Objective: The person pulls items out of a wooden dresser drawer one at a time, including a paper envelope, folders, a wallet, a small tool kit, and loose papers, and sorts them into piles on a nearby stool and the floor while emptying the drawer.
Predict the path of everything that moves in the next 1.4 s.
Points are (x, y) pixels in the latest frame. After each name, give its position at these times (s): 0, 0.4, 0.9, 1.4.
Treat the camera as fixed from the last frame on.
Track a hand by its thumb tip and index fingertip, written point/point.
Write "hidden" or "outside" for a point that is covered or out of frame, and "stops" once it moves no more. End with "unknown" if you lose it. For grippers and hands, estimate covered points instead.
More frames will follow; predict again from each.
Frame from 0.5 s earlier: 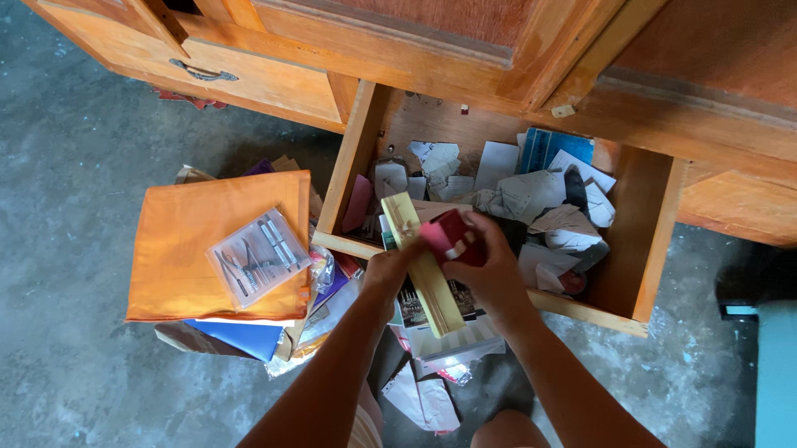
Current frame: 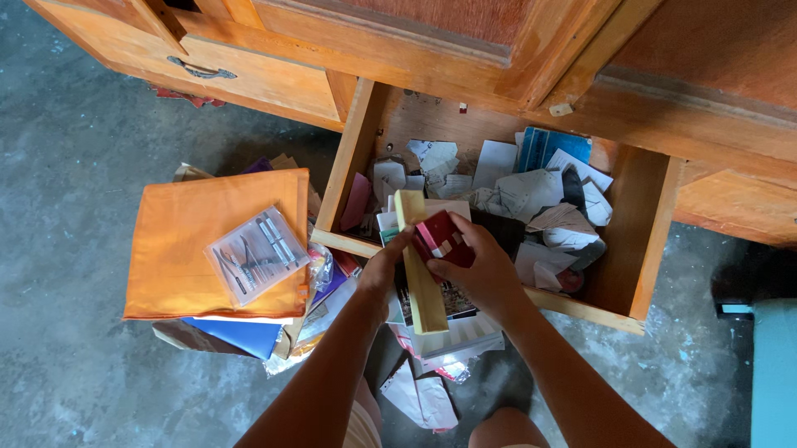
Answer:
small dark red box: (445, 241) (439, 242) (443, 240) (415, 243)
left hand: (407, 228)/(425, 246) (422, 246)/(425, 259) (420, 243)/(424, 254) (418, 238)/(426, 243)
right hand: (430, 267)/(452, 213) (434, 261)/(444, 213) (431, 260)/(440, 222) (438, 253)/(433, 225)

